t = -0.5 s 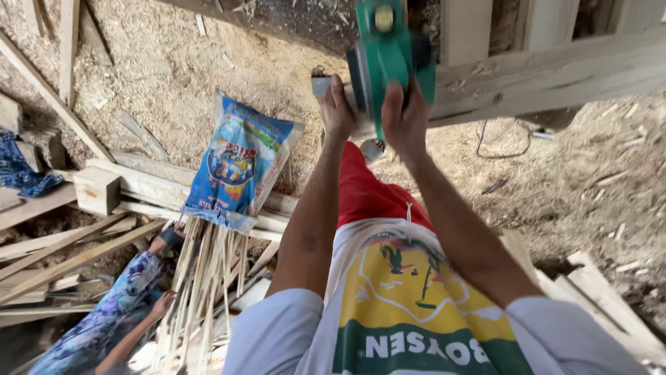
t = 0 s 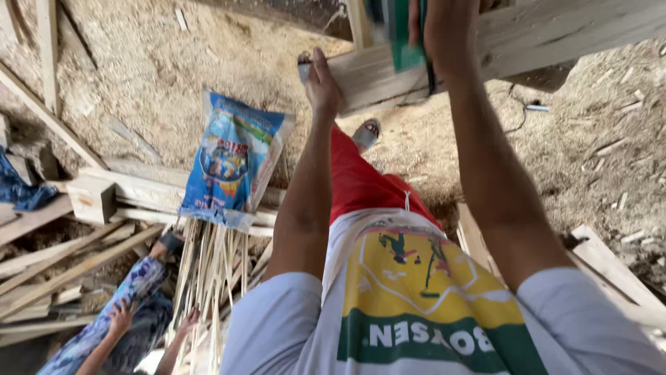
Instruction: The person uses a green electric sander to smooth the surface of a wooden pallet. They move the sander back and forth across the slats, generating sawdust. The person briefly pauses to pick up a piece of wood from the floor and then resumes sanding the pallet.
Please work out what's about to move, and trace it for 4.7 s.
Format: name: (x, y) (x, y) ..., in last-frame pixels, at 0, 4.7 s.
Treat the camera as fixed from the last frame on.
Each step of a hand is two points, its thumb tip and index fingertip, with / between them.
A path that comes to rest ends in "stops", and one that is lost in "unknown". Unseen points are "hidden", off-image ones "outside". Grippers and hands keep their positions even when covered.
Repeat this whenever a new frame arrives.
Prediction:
left hand: (317, 55)/(321, 57) (359, 7)/(338, 8)

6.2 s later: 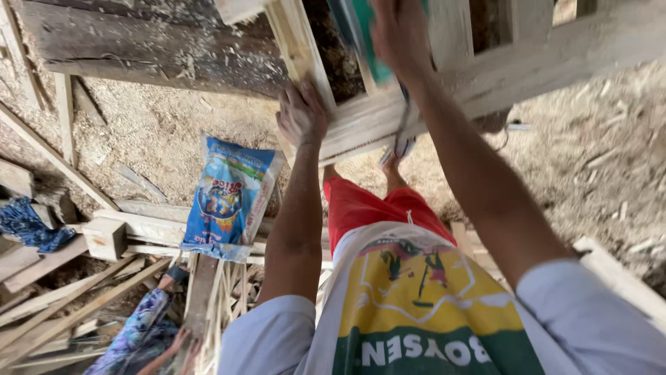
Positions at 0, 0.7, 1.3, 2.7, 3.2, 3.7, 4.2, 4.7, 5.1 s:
green electric sander (planer): (375, 21) (383, 37) (365, 21) (373, 42) (403, 109) (374, 48) (379, 45) (388, 104) (361, 27)
right hand: (386, 11)/(382, 29) (392, 29)/(382, 48) outside/(362, 22) (373, 38)/(368, 45) (415, 125)/(406, 117) (377, 14)/(372, 43) (379, 42)/(375, 49) (394, 127)/(391, 118) (379, 18)/(382, 33)

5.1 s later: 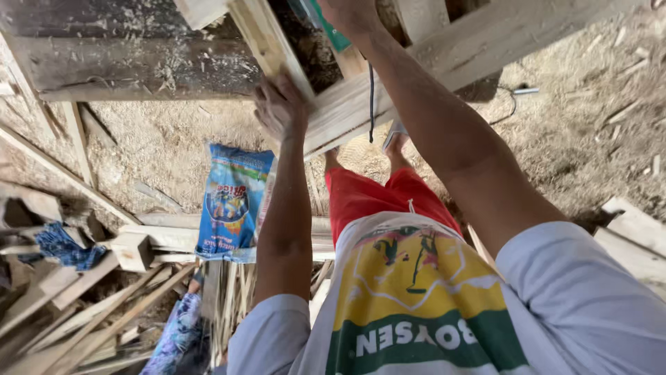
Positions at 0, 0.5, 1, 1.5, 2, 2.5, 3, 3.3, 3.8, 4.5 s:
green electric sander (planer): (325, 12) (428, 13) (436, 44) (434, 11) outside (458, 29) (446, 7) outside (390, 53) (360, 74)
left hand: (279, 78)/(259, 72) (324, 54)/(280, 43) (324, 58)/(285, 48) (325, 57)/(284, 46) (343, 55)/(284, 48) (341, 56)/(286, 49) (338, 55)/(284, 48) (340, 60)/(285, 54) (299, 82)/(273, 69) (303, 86)/(278, 73)
right hand: outside/(349, 16) (443, 23)/(436, 42) (448, 51)/(433, 57) unknown

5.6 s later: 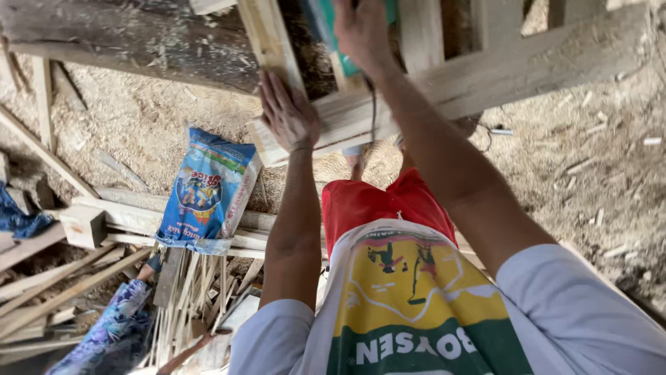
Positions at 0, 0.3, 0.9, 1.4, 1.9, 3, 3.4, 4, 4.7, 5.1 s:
green electric sander (planer): (343, 19) (387, 122) (520, 3) (526, 62) hidden outside (523, 61) (550, 43) outside (622, 28)
left hand: (294, 94)/(271, 75) (293, 85)/(273, 63) (381, 45)/(343, 28) (382, 50)/(348, 32) (379, 47)/(345, 30) (377, 48)/(342, 31) (380, 47)/(345, 31) (380, 40)/(346, 23) (425, 7)/(380, 5) (427, 9)/(384, 4)
right hand: (341, 7)/outside (391, 145)/(396, 137) (533, 14)/(511, 31) (536, 77)/(515, 80) unknown

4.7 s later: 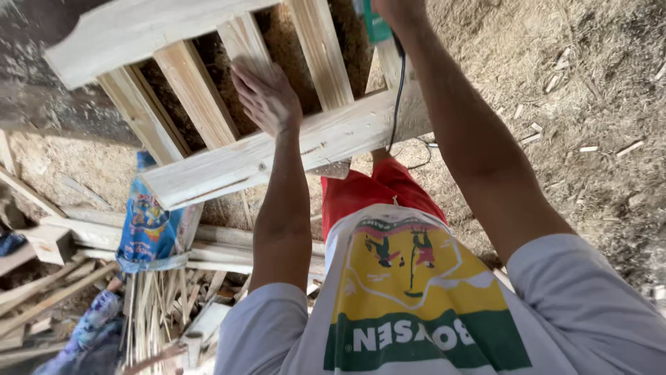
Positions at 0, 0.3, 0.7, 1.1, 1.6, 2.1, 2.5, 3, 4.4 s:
green electric sander (planer): (375, 15) (412, 103) (415, 72) (418, 41) (428, 107) (411, 73) (398, 45) (417, 99) hidden
right hand: outside (418, 120)/(411, 113) unknown

